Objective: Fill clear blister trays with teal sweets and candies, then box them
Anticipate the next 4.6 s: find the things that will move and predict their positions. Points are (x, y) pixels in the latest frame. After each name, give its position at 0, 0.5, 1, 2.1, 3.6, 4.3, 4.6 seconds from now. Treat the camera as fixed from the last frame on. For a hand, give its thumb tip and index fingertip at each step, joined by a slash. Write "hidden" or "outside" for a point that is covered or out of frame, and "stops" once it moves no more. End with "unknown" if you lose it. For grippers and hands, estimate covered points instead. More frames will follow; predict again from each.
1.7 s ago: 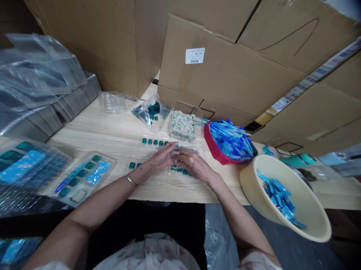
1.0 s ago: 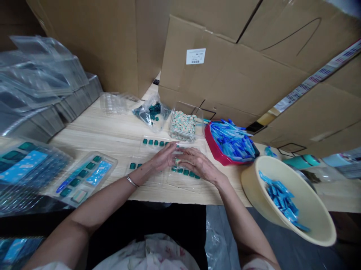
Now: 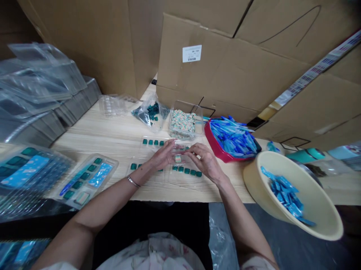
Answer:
right hand: (187, 154)/(183, 153) (177, 160)/(175, 157) (178, 160)/(176, 159) (179, 160)/(176, 157) (178, 165)/(173, 163) (179, 165)/(174, 163) (177, 163)/(171, 161)

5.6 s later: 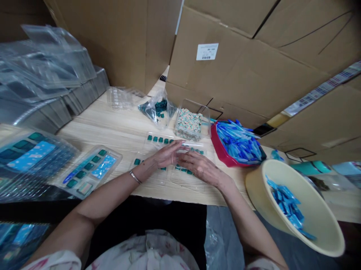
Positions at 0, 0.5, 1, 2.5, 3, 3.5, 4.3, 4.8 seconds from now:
clear plastic blister tray: (190, 156) (190, 154) (192, 151) (185, 157) (186, 158) (187, 156) (187, 147) (142, 164)
blue and teal candy stick: hidden hidden hidden (196, 151) (198, 152) (196, 150) (193, 140) (147, 159)
blue candy packet: hidden hidden hidden hidden hidden (284, 174) (191, 151) (148, 171)
small white wrapped candy: hidden hidden (182, 157) (177, 161) (179, 161) (178, 161) (176, 153) (124, 186)
left hand: (182, 144)/(186, 143) (181, 142)/(185, 141) (180, 141)/(184, 139) (186, 147)/(189, 146) (187, 149)/(189, 148) (185, 146)/(187, 146) (179, 136)/(183, 138) (127, 164)/(134, 160)
right hand: (183, 167)/(175, 166) (183, 162)/(179, 160) (194, 134)/(193, 132) (213, 157)/(207, 152) (287, 166)/(285, 166) (296, 167)/(291, 164) (218, 179)/(212, 173) (188, 205)/(186, 198)

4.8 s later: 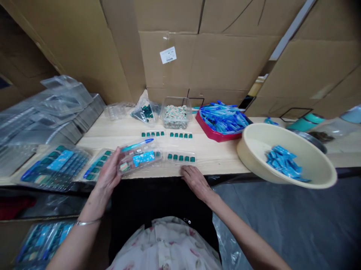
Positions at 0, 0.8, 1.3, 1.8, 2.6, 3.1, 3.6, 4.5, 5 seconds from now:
clear plastic blister tray: (140, 155) (164, 162) (168, 159) (138, 170) (100, 169) (102, 164) stops
blister tray with five teal sweets: (181, 160) (173, 151) (169, 154) (138, 166) (98, 167) (99, 163) stops
blue and teal candy stick: (138, 145) (159, 154) (161, 151) (133, 158) (92, 164) hidden hidden (93, 163) (93, 163)
blue candy packet: (144, 157) (175, 161) (174, 156) (145, 170) (107, 164) stops
small white wrapped candy: (124, 167) (150, 169) (165, 171) (127, 187) (98, 180) hidden hidden (96, 179) (96, 179)
clear plastic blister tray: hidden hidden hidden hidden hidden (114, 108) (119, 104) (180, 139) (180, 135)
left hand: (122, 149)/(129, 148) (149, 161)/(151, 155) (158, 161)/(154, 154) (115, 171)/(114, 163) (76, 179)/(73, 180) (121, 121)/(121, 121) (124, 111)/(126, 111) (169, 135)/(169, 133) (172, 129)/(173, 130)
right hand: (182, 178)/(180, 173) (180, 152)/(188, 140) (176, 162)/(181, 159) (150, 157)/(148, 152) (106, 151)/(111, 147) (161, 145)/(162, 151) unknown

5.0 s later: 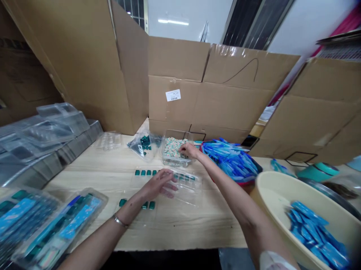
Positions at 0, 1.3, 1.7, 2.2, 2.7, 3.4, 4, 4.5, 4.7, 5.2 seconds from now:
clear plastic blister tray: (182, 187) (178, 182) stops
right hand: (182, 152)/(180, 154) (174, 148)/(173, 148) (174, 151)/(173, 149) (173, 151)/(173, 150) (173, 151)/(173, 149) (174, 153)/(175, 152) (176, 158)/(175, 156) stops

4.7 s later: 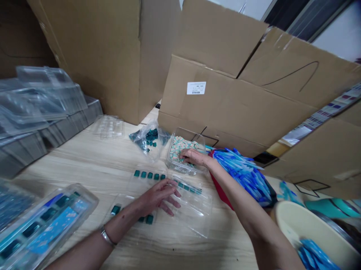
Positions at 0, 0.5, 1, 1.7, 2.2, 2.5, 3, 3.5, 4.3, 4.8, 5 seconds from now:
right hand: (182, 161)/(181, 162) (184, 162)/(182, 161) (184, 161)/(183, 161) (187, 158)/(188, 155) (188, 158)/(189, 154) (187, 157)/(187, 153) (187, 160)/(188, 157) (187, 157)/(189, 157) (187, 154)/(188, 151) (184, 157)/(184, 154) (185, 155)/(185, 153)

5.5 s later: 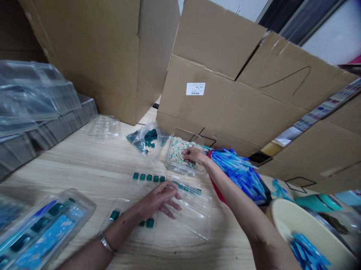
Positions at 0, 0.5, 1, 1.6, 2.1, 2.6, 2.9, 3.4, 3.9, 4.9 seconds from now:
clear plastic blister tray: (189, 210) (188, 205) (185, 206) (186, 205) (185, 201) (188, 202) (191, 207) (188, 209) (190, 209) (69, 253)
small white wrapped candy: hidden (187, 154) (173, 201) (171, 201) (170, 201) (171, 203) (172, 204) (172, 206) (174, 209) outside
blue and teal candy stick: hidden hidden hidden hidden hidden (236, 168) (198, 200) (195, 196) (197, 199) (68, 223)
left hand: (176, 191)/(177, 189) (173, 185)/(176, 185) (173, 186)/(177, 187) (173, 188)/(177, 186) (175, 188)/(177, 187) (174, 188)/(177, 188) (175, 189)/(180, 190) (179, 196)/(182, 193) (180, 196)/(183, 194) outside/(27, 252)
right hand: (181, 158)/(183, 156) (185, 155)/(186, 152) (176, 202)/(173, 201) (172, 203)/(169, 205) (231, 170)/(228, 169) (230, 169)/(228, 168) (215, 210)/(209, 204) (305, 238)/(294, 230) unknown

